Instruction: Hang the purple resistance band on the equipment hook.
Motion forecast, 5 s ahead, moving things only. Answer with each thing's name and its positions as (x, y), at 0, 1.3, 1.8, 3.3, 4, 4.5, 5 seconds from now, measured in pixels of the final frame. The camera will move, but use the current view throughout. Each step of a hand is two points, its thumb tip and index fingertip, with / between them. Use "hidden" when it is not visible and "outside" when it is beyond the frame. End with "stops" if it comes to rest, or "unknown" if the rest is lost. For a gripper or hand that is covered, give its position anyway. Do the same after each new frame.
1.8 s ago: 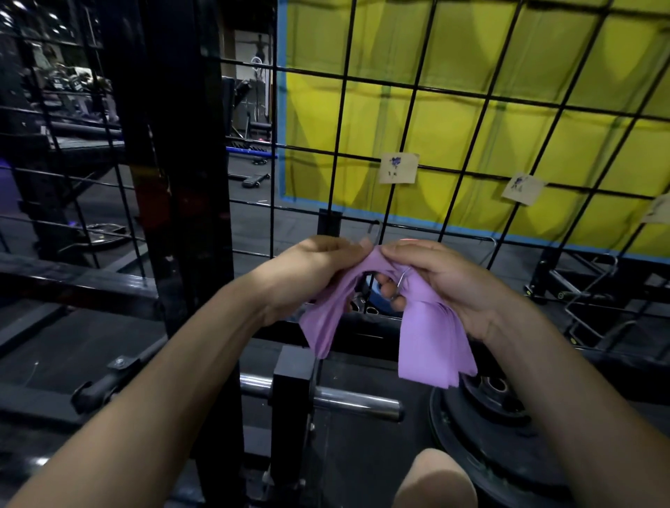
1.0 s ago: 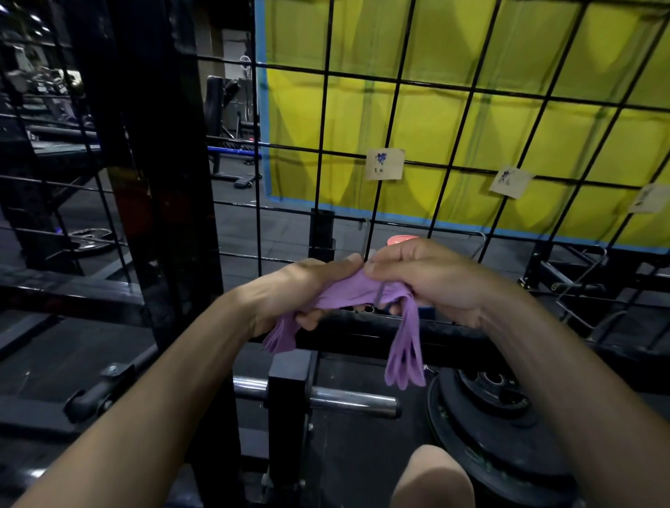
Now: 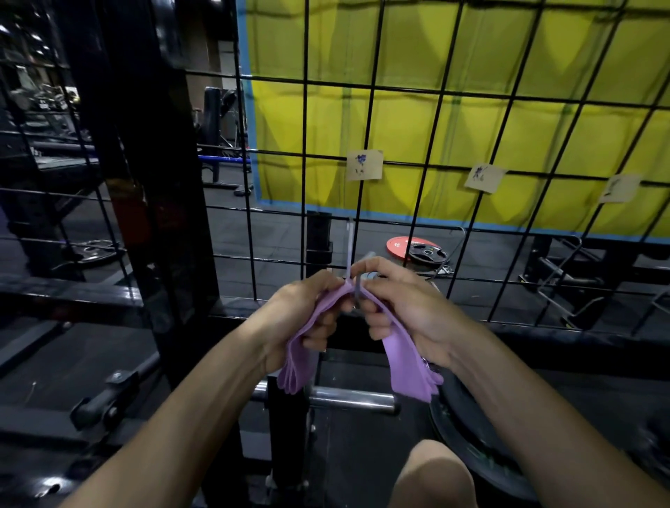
purple resistance band: (352, 289) (350, 318) (340, 337) (342, 335) stops
left hand: (341, 282)/(345, 310) (335, 309)/(343, 335) (323, 370)/(326, 393) (342, 297)/(368, 289) (357, 294)/(366, 290) (366, 286)/(373, 291) (364, 285)/(372, 289)
right hand: (355, 285)/(347, 282) (366, 318)/(350, 314) (346, 363)/(326, 362) (385, 398)/(387, 373) (357, 295)/(368, 286) (368, 293)/(378, 297) (370, 296)/(376, 298)

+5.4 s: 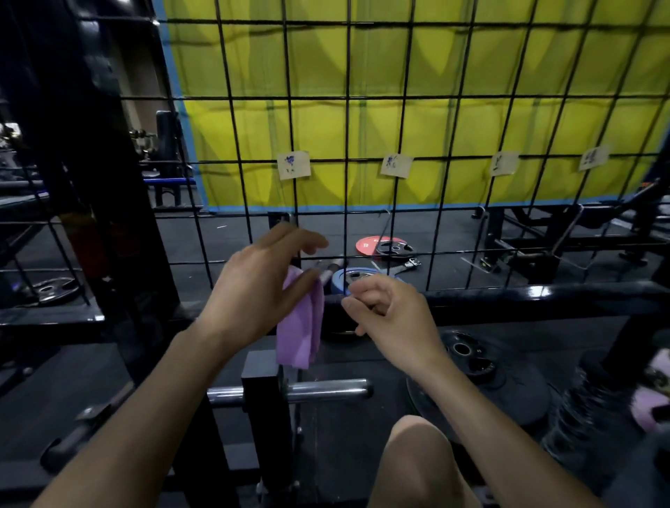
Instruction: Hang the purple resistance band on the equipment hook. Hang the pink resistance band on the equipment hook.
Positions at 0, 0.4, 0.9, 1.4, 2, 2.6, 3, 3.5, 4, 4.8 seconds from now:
pink resistance band: hidden outside outside outside outside outside outside (591, 325) (512, 335) (468, 321)
left hand: (315, 271)/(324, 245) (620, 361)/(624, 358) outside outside outside outside outside (538, 339)/(540, 350) (466, 323)/(482, 332) (437, 327)/(445, 315)
right hand: (348, 301)/(349, 293) (628, 373)/(630, 378) outside outside outside outside outside (608, 301)/(603, 308) (528, 321)/(532, 327) (437, 293)/(456, 298)

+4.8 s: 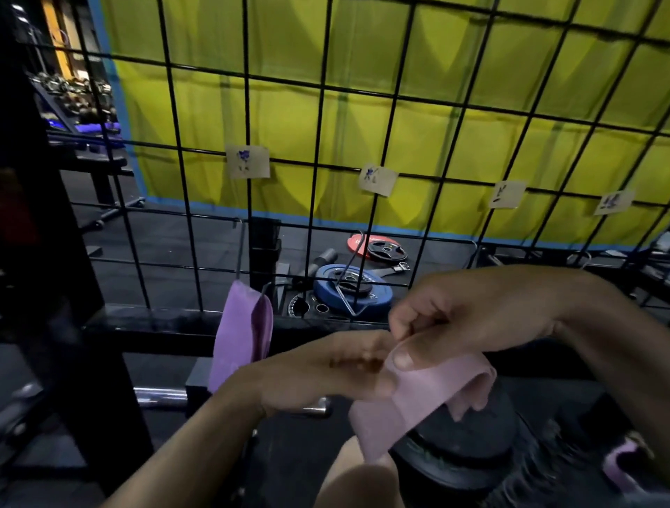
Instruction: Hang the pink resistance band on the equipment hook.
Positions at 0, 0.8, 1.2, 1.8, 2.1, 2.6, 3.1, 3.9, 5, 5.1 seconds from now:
pink resistance band: (429, 385) (392, 297) (384, 279) (377, 312) (365, 296) (376, 291) (377, 291) (363, 310) (371, 315) (371, 316)
left hand: (391, 389)/(406, 368) (369, 288)/(362, 318) (399, 314)/(387, 278) (375, 350)/(363, 337) (353, 279)/(338, 308) (354, 275)/(340, 285) (353, 278)/(340, 294) (362, 306)/(373, 324) (374, 300)/(367, 333) (370, 301)/(364, 333)
right hand: (393, 354)/(418, 361) (385, 274)/(388, 288) (365, 262)/(375, 277) (382, 300)/(407, 310) (360, 276)/(375, 290) (357, 269)/(371, 285) (359, 276)/(358, 288) (357, 297)/(363, 315) (371, 313)/(354, 313) (370, 311)/(353, 311)

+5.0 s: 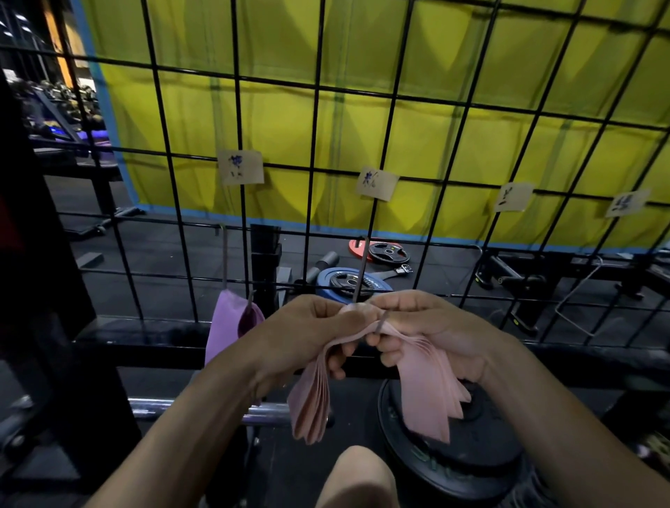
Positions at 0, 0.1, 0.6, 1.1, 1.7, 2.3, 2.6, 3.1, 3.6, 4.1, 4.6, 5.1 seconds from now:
pink resistance band: (372, 327) (372, 327) (370, 330) (369, 330) (360, 354) (354, 382) (356, 376) (352, 372) (352, 382) (351, 375) stops
left hand: (375, 310)/(368, 345) (371, 311)/(365, 345) (377, 313)/(367, 344) (371, 310)/(363, 342) (348, 326)/(365, 367) (341, 403)/(348, 426) (340, 414)/(345, 445) (326, 399)/(315, 412) (341, 321)/(369, 307) (340, 315)/(370, 304) (337, 314)/(370, 300) (341, 311)/(384, 298)
right hand: (372, 324)/(354, 324) (371, 322)/(353, 322) (383, 325)/(345, 311) (373, 321)/(352, 312) (362, 356)/(361, 320) (365, 373)/(347, 370) (365, 376)/(335, 384) (383, 383)/(403, 363) (370, 341)/(368, 321) (374, 323)/(371, 318) (371, 321)/(366, 310) (367, 327)/(370, 322)

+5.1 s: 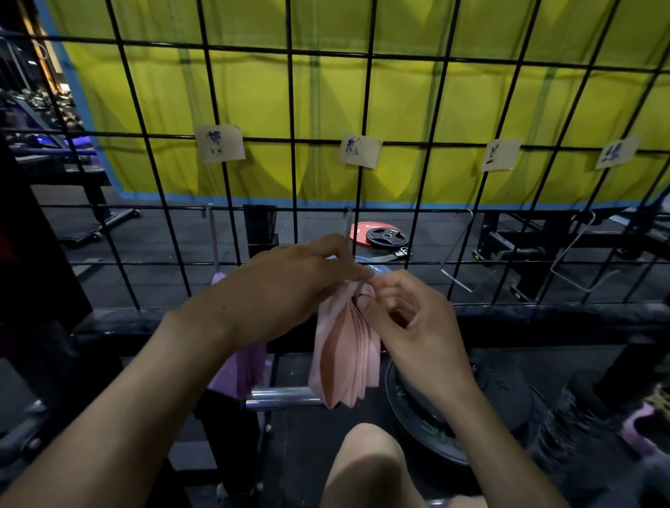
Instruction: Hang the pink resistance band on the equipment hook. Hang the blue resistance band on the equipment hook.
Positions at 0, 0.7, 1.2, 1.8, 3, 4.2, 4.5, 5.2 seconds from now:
pink resistance band: (345, 340) (347, 350) (355, 342) (341, 325) stops
left hand: (335, 284)/(376, 268) (346, 308)/(370, 271) (338, 336)/(375, 277) (509, 412)/(530, 390) outside outside outside outside
right hand: (362, 298)/(364, 292) (356, 331)/(356, 312) (364, 361)/(373, 315) (561, 419)/(552, 389) outside outside outside outside

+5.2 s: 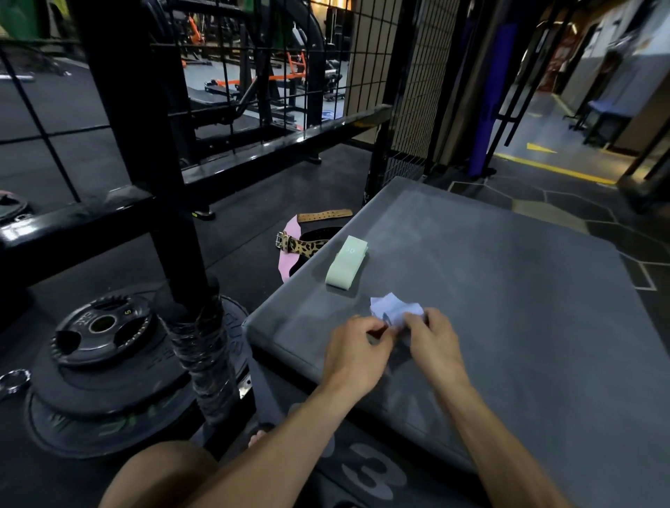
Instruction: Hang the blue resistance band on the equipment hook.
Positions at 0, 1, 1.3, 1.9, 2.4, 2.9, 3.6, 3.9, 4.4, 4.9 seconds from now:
left hand: (393, 325)/(388, 339) outside outside outside outside outside unknown
right hand: (410, 315)/(407, 325) outside/(51, 392) outside outside outside unknown

